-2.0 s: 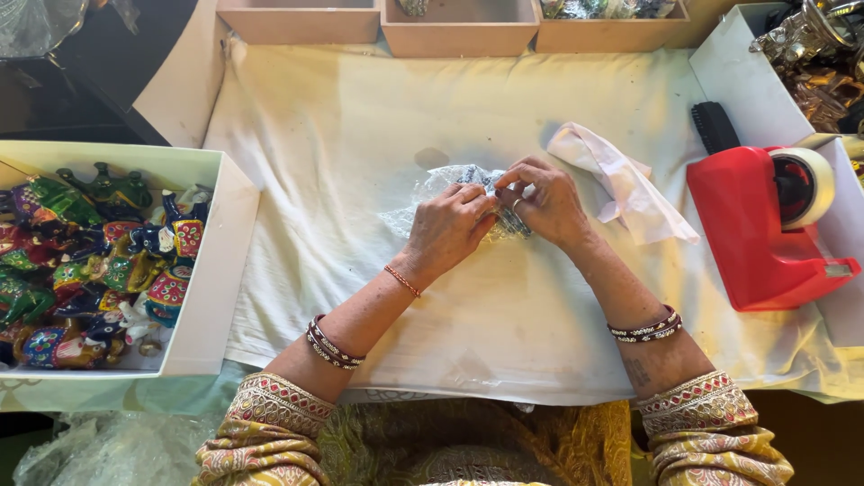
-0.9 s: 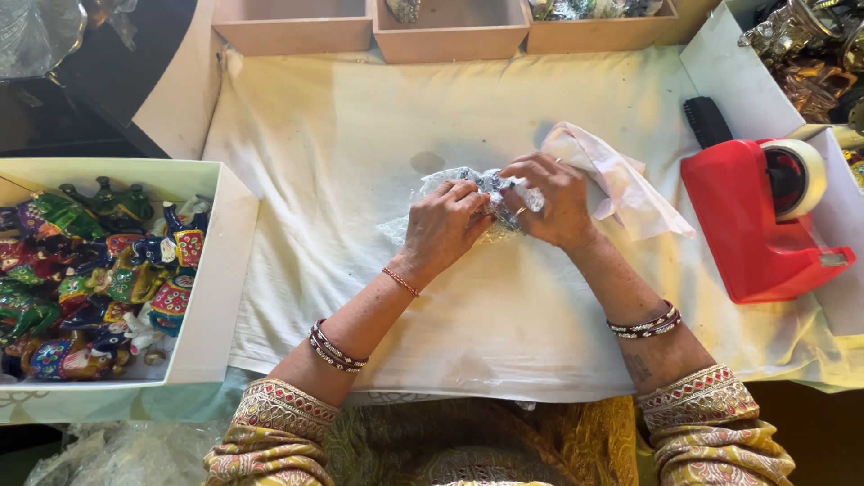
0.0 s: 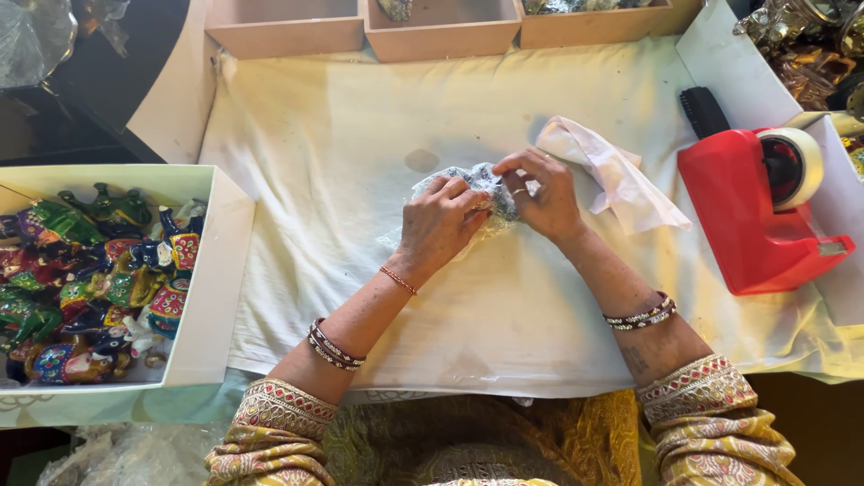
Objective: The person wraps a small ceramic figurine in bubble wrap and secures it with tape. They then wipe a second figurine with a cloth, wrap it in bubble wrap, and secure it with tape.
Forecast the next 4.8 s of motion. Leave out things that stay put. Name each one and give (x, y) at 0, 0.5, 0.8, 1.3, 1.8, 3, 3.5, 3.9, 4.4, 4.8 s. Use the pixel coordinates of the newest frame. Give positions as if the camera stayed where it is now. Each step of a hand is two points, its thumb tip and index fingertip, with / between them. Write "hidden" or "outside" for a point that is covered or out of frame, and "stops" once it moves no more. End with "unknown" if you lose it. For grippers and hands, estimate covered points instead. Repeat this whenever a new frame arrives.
small figurine in bubble wrap: (475, 194) (475, 195) (478, 199) (491, 194) (493, 198) (491, 196) (493, 197) (492, 194) (487, 199) (485, 201)
strip of clear tape: hidden hidden hidden hidden hidden (841, 252) (841, 258) (840, 257) (509, 185) (501, 187)
right hand: (506, 177)/(497, 170) (519, 192)/(503, 184) (514, 188)/(503, 182) (743, 169)/(735, 151) (836, 232)/(848, 231) (846, 260)/(847, 262) (844, 266)/(846, 265) (839, 266)/(845, 268) (510, 187)/(510, 186) (501, 187)/(504, 182)

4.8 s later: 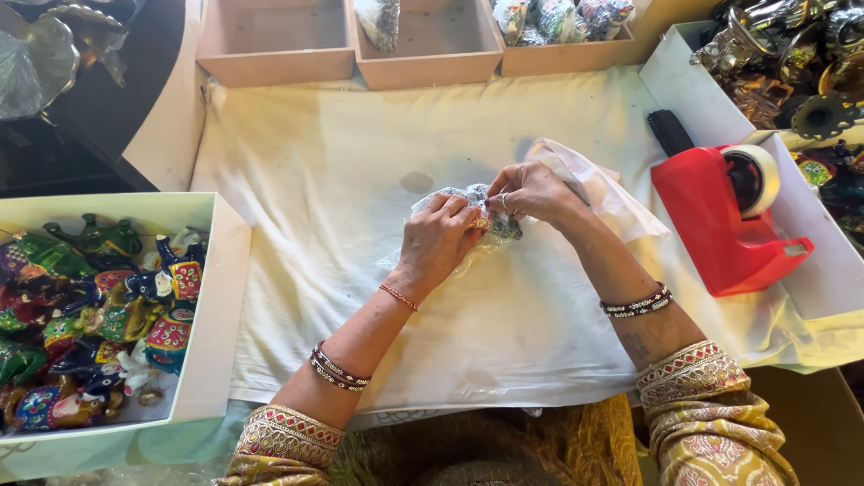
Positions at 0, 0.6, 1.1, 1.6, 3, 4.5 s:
left hand: (477, 232)/(476, 214) (481, 233)/(475, 215) (473, 219)/(477, 190) (492, 230)/(476, 217) (461, 230)/(465, 217) (479, 217)/(464, 220)
right hand: (490, 202)/(491, 197) (492, 205)/(497, 187) (515, 161)/(519, 168) (512, 187)/(501, 175) (487, 225)/(485, 216) (475, 203)/(475, 196)

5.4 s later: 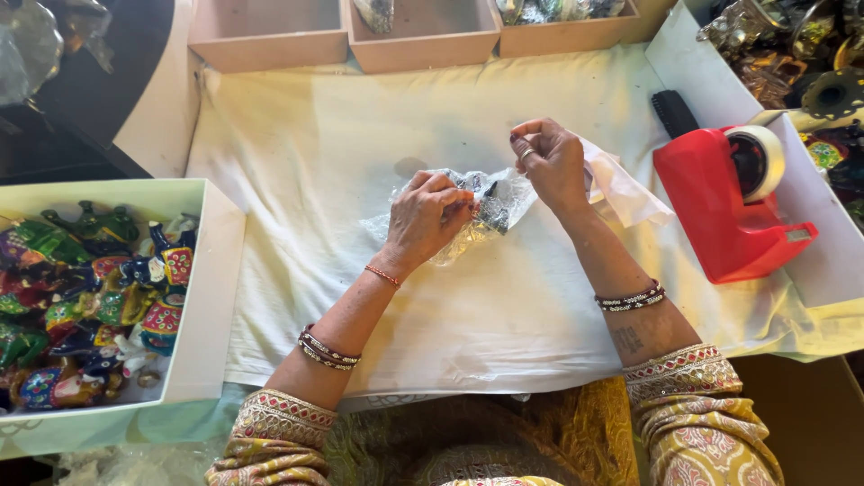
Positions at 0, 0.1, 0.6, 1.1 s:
small figurine in bubble wrap: (475, 204) (477, 202) (466, 186) (459, 184)
left hand: (470, 208)/(468, 200) (471, 208)/(468, 200) (459, 198)/(456, 194) (451, 211)/(459, 195)
right hand: (512, 139)/(513, 137) (518, 130)/(519, 128) (488, 210)/(488, 203) (464, 213)/(479, 195)

